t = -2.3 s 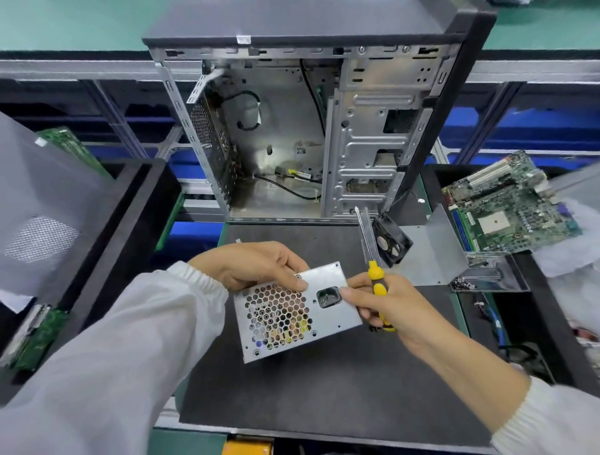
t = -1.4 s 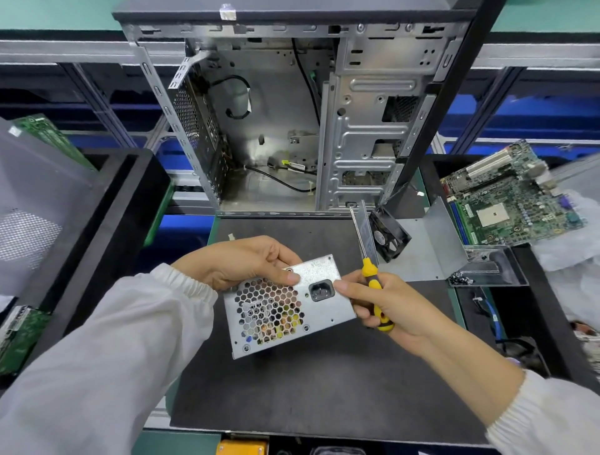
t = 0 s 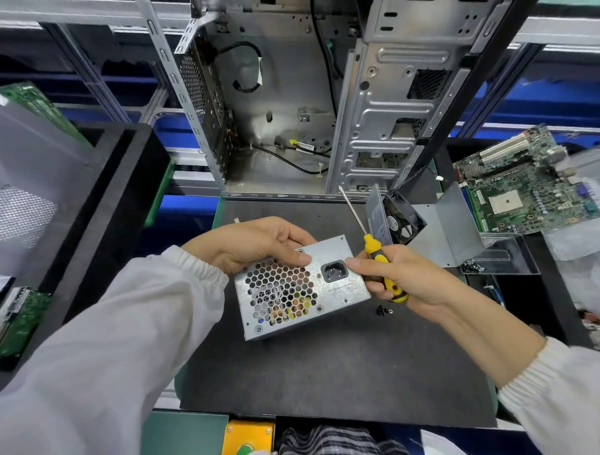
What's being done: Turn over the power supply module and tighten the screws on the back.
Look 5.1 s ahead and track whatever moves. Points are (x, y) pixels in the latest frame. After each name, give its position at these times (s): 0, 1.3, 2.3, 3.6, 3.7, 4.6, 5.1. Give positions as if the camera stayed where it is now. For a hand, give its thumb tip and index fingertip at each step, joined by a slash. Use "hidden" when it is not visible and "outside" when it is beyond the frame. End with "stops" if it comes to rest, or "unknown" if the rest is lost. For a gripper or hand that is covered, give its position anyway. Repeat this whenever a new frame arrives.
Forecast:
yellow and black screwdriver: (373, 247) (413, 296) (383, 246) (383, 289) (381, 287) (369, 283) (383, 252)
left hand: (306, 266)/(321, 264) (326, 265)/(340, 270) stops
right hand: (345, 264)/(359, 273) (397, 310)/(400, 309) (360, 261)/(359, 258) (361, 276)/(352, 264) (360, 274)/(352, 264) (362, 280)/(354, 266) (357, 265)/(356, 264)

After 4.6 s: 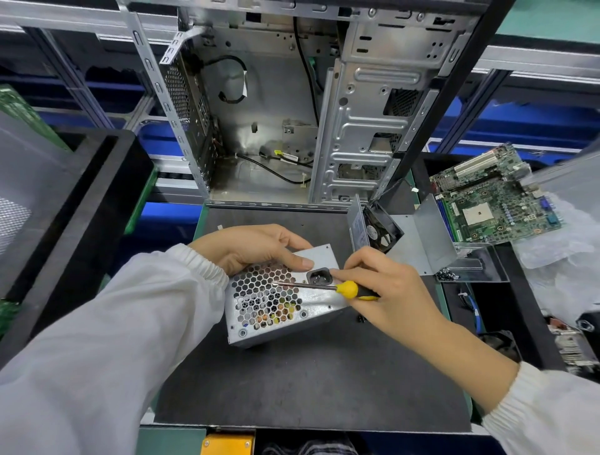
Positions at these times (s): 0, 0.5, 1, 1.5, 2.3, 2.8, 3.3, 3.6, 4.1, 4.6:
yellow and black screwdriver: (347, 289) (360, 259) (358, 251) (356, 257) (398, 236) (383, 243) (383, 241) (385, 239) (378, 223) (377, 227)
small black screw: hidden hidden hidden hidden (334, 272) (334, 272) (334, 272) (336, 271) (313, 241) (315, 243)
left hand: (308, 271)/(319, 271) (309, 271)/(319, 272) (308, 270)/(320, 272) (309, 271)/(320, 271) (308, 270)/(320, 272) (309, 270)/(320, 271) (310, 269)/(320, 269) (309, 268)/(321, 270) (312, 264)/(324, 257) (316, 249)/(325, 260)
right hand: (340, 287)/(332, 272) (336, 272)/(335, 271) (334, 275)/(336, 271) (332, 276)/(333, 269) (401, 246)/(385, 237) (381, 246)/(369, 238) (385, 249)/(372, 237) (388, 248)/(375, 240) (383, 232)/(372, 223) (382, 235)/(373, 229)

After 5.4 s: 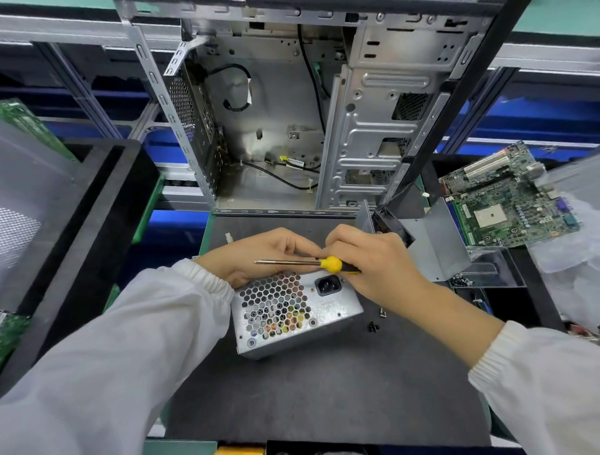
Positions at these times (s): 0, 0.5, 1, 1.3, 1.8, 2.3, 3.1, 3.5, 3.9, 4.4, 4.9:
yellow and black screwdriver: (330, 265) (368, 277) (357, 290) (353, 298) (364, 319) (369, 320) (364, 323) (360, 311) stops
left hand: (320, 267)/(334, 267) (320, 270)/(336, 268) (322, 268)/(342, 244) (319, 271)/(331, 281) (329, 279)/(333, 291) (334, 288)/(339, 296) (333, 288)/(335, 299) (330, 281)/(329, 286) (319, 282)/(334, 284) (320, 278)/(337, 286) (320, 276)/(337, 285)
right hand: (331, 256)/(331, 261) (357, 276)/(355, 273) (355, 285)/(349, 277) (367, 279)/(352, 280) (366, 303)/(347, 282) (359, 322)/(344, 285) (364, 325)/(351, 286) (362, 314)/(347, 278) (362, 310)/(344, 276) (359, 303)/(344, 278) (361, 309)/(346, 279)

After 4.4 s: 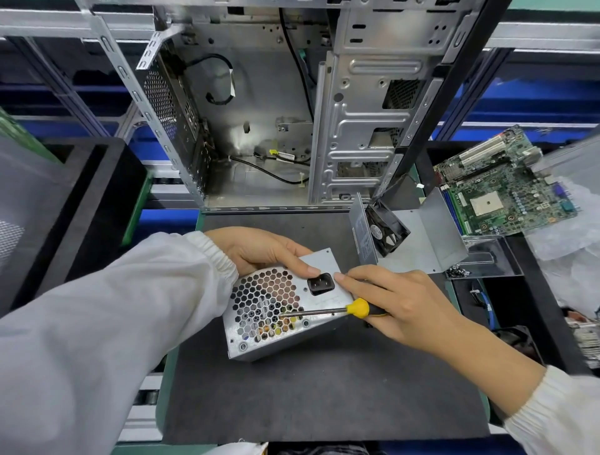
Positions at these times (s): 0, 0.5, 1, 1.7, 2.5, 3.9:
yellow and black screwdriver: (357, 309) (357, 309) (356, 283) (350, 275) (398, 248) (397, 250)
right hand: (353, 303)/(337, 277) (356, 308)/(340, 278) (347, 284)/(338, 276) (350, 280)/(343, 278) (407, 262)/(392, 245) (405, 261)/(396, 256)

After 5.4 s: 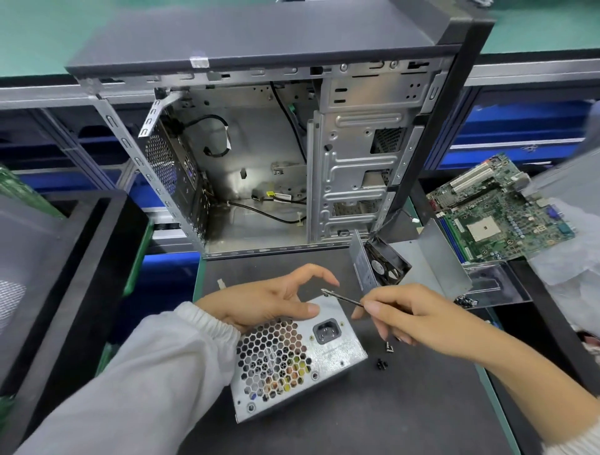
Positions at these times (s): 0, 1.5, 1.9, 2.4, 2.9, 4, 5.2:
yellow and black screwdriver: (364, 306) (345, 332) (328, 347) (365, 283) (350, 321) (381, 281) (367, 254)
left hand: (320, 313)/(336, 292) (314, 316)/(334, 312) (318, 312)/(337, 315) (317, 312)/(338, 314) (320, 312)/(333, 316) (324, 310)/(340, 314) (319, 331)/(340, 317)
right hand: (365, 304)/(355, 322) (312, 341)/(308, 342) (296, 359)/(308, 356) (329, 290)/(326, 268) (329, 309)/(326, 259) (373, 285)/(367, 271) (355, 276)/(355, 258)

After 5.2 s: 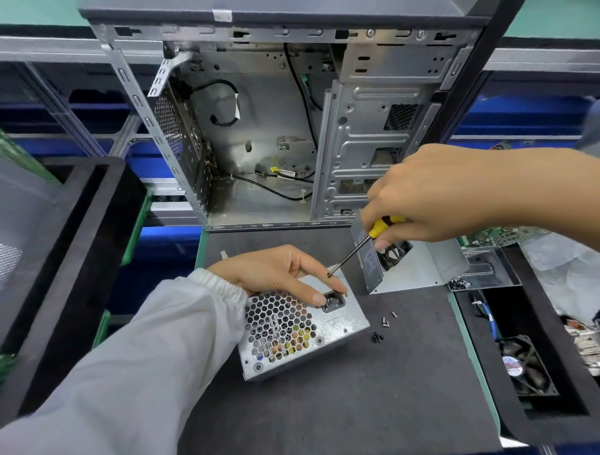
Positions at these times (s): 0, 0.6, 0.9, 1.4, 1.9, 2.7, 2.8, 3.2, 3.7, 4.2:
yellow and black screwdriver: (378, 228) (386, 229) (385, 232) (384, 234) (386, 228) (377, 231) (376, 231) (367, 229) (368, 230) (364, 256)
small black screw: (330, 274) (330, 272) (330, 275) (330, 277) (329, 277) (329, 277) (329, 277) (329, 278) (328, 280) (322, 304)
left hand: (324, 301)/(345, 289) (333, 280)/(348, 285) (331, 282)/(345, 285) (328, 286)/(344, 287) (329, 287)/(345, 286) (330, 287)/(345, 288) (331, 287)/(346, 288) (330, 287)/(345, 287) (326, 294)/(343, 288) (318, 283)/(340, 286)
right hand: (366, 248)/(365, 232) (375, 237)/(364, 229) (379, 240)/(367, 234) (376, 244)/(361, 235) (383, 238)/(370, 226) (375, 241)/(362, 229) (373, 243)/(360, 230) (357, 236)/(348, 220) (354, 239)/(351, 224) (351, 268)/(347, 250)

